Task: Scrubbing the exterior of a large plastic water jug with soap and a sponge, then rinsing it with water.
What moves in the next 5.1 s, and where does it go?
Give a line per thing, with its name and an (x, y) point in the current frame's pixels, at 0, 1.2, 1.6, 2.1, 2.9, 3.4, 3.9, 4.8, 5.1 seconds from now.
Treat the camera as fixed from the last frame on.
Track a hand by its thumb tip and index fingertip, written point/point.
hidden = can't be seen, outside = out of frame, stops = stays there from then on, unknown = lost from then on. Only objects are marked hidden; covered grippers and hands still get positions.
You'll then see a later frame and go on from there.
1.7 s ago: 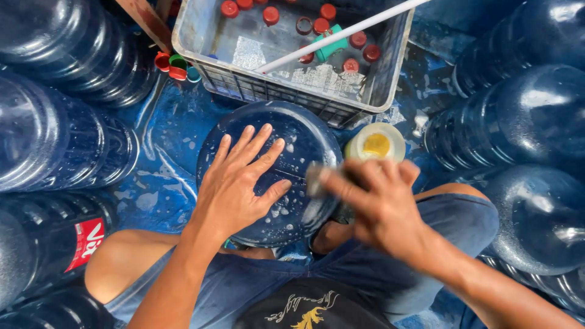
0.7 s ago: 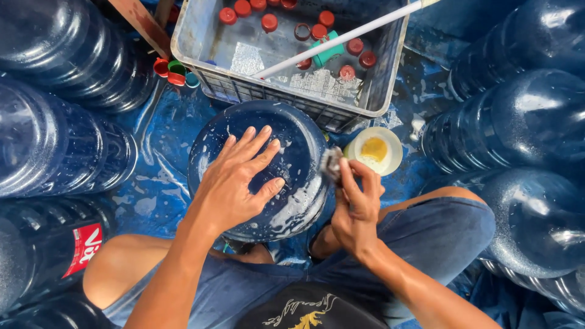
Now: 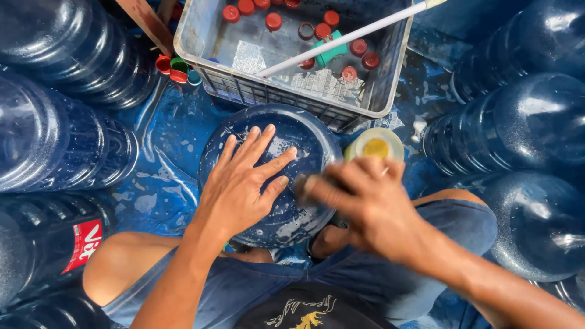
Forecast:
large blue plastic water jug: (271, 175) (255, 163) (253, 167) (252, 168) (264, 169) (252, 163) (254, 167) (257, 169) (262, 172)
gray scrubbing sponge: (303, 188) (326, 177) (330, 161) (313, 203) (316, 151) (294, 218) (330, 164) (303, 209) (298, 181)
left hand: (287, 179)/(292, 151) (268, 159)/(271, 133) (259, 172)/(271, 142) (272, 172)/(273, 136) (285, 166)/(291, 140) (269, 157)/(273, 133) (271, 167)/(277, 140) (275, 164)/(275, 134) (279, 167)/(285, 137)
right hand: (323, 241)/(306, 184) (329, 202)/(328, 179) (333, 189)/(335, 158) (322, 213)/(317, 200) (346, 182)/(314, 147) (301, 226)/(296, 217) (328, 190)/(335, 162) (309, 214)/(305, 207) (328, 192)/(301, 177)

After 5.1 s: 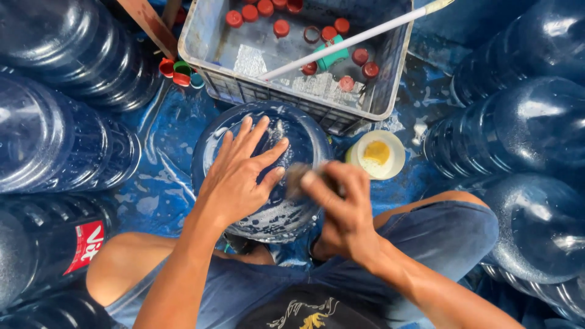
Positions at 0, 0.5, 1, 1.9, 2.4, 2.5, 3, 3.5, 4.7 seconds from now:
large blue plastic water jug: (262, 172) (265, 172) (253, 169) (251, 169) (254, 174) (252, 171) (257, 173) (249, 173) (251, 172)
gray scrubbing sponge: (298, 181) (320, 158) (298, 200) (317, 189) (321, 170) (318, 156) (287, 192) (320, 170) (320, 181)
left hand: (280, 167)/(285, 138) (281, 171)/(287, 144) (268, 165)/(273, 141) (265, 167)/(273, 144) (272, 171)/(274, 138) (272, 168)/(274, 139) (274, 174)/(282, 145) (264, 171)/(270, 145) (265, 164)/(275, 142)
right hand: (328, 191)/(301, 176) (352, 192)/(323, 153) (317, 225)/(302, 197) (317, 211)/(322, 189) (333, 183)/(323, 171) (335, 172)/(321, 152) (327, 235)/(292, 186) (326, 198)/(325, 169) (334, 197)/(321, 183)

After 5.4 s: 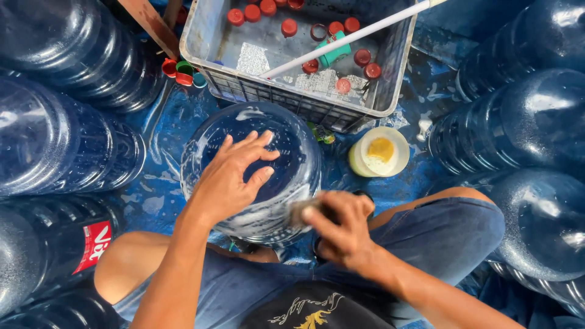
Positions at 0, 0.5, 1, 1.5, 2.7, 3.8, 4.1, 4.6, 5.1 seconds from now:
gray scrubbing sponge: (303, 213) (300, 165) (308, 192) (299, 208) (325, 166) (314, 154) (310, 183) (322, 167) (316, 200)
left hand: (269, 170)/(277, 157) (277, 168)/(283, 146) (266, 170)/(274, 147) (263, 171)/(272, 150) (274, 177)/(276, 146) (266, 168)/(270, 147) (265, 164)/(266, 143) (269, 173)/(275, 151) (272, 177)/(276, 164)
right hand: (318, 230)/(300, 211) (330, 188)/(298, 158) (316, 202)/(312, 187) (305, 226)/(302, 211) (334, 182)/(331, 164) (327, 182)/(318, 151) (318, 200)/(314, 182) (324, 187)/(326, 165) (317, 213)/(321, 196)

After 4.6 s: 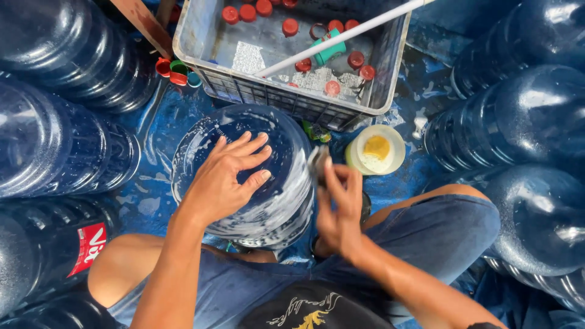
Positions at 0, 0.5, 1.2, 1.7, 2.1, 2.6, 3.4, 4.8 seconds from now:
large blue plastic water jug: (243, 175) (243, 174) (245, 176) (245, 176) (238, 172) (242, 175) (263, 188) (283, 188)
gray scrubbing sponge: (319, 164) (313, 197) (307, 168) (286, 193) (295, 212) (319, 155) (317, 192) (247, 160)
left hand: (266, 171)/(272, 149) (270, 175)/(273, 161) (271, 183)/(279, 158) (273, 183)/(281, 160) (263, 173)/(268, 151) (270, 173)/(277, 149) (286, 204)/(302, 191) (307, 233)/(302, 224)
right hand: (322, 185)/(323, 163) (315, 210)/(318, 194) (321, 191)/(309, 167) (314, 236)/(286, 189) (304, 222)/(296, 209) (321, 177)/(326, 151) (337, 220)/(311, 190) (278, 174)/(244, 163)

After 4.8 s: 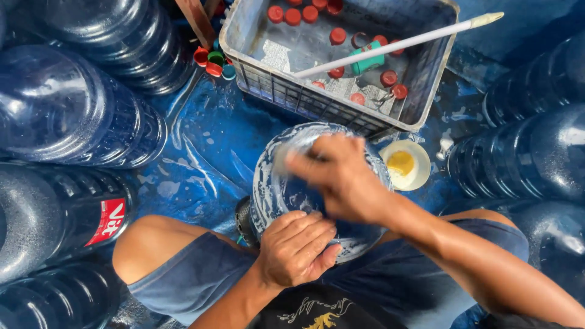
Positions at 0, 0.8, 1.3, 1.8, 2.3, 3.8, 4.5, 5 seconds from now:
large blue plastic water jug: (320, 192) (310, 185) (304, 181) (273, 168) (271, 167) (277, 176) (307, 183) (314, 178)
gray scrubbing sponge: (287, 160) (298, 201) (336, 161) (310, 203) (344, 171) (345, 151) (329, 113) (266, 137)
left hand: (339, 240)/(334, 230) (314, 235)/(312, 224) (280, 206)/(282, 201) (257, 169)/(266, 147) (246, 173)/(266, 156) (248, 187)/(270, 170) (283, 197)/(305, 183) (305, 189)/(310, 190)
right hand: (315, 177)/(285, 162) (336, 219)/(296, 200) (372, 176)/(334, 158) (317, 223)/(311, 202) (342, 190)/(348, 171) (354, 176)/(354, 146) (341, 131)/(330, 108) (294, 154)/(264, 132)

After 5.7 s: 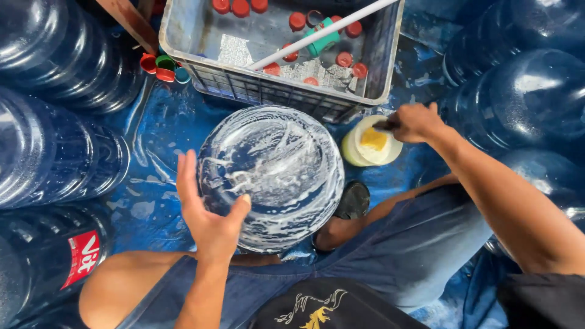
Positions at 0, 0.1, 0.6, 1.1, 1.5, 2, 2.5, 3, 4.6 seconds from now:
large blue plastic water jug: (271, 178) (269, 180) (265, 175) (239, 144) (233, 125) (245, 139) (248, 135) (246, 145) (255, 129)
gray scrubbing sponge: (385, 124) (379, 137) (365, 135) stops
green plastic scoop cup: (322, 37) (322, 37) (322, 37) (322, 37) (303, 72) (310, 65) (335, 43) (312, 85) (318, 66)
left hand: (246, 195)/(189, 150) (242, 197)/(191, 155) (223, 196)/(193, 141) (189, 163)/(165, 123) (187, 153)/(166, 118) (195, 162)/(170, 128) (204, 156)/(187, 113) (213, 160)/(180, 116) (219, 157)/(178, 117)
right hand: (395, 131)/(393, 132) (386, 144)/(382, 143) (331, 118)/(313, 111) (330, 38)/(324, 46) (300, 59)/(311, 68) (313, 82)/(313, 61) (339, 73)/(329, 18) (325, 84)/(285, 52) (323, 85)/(316, 60)

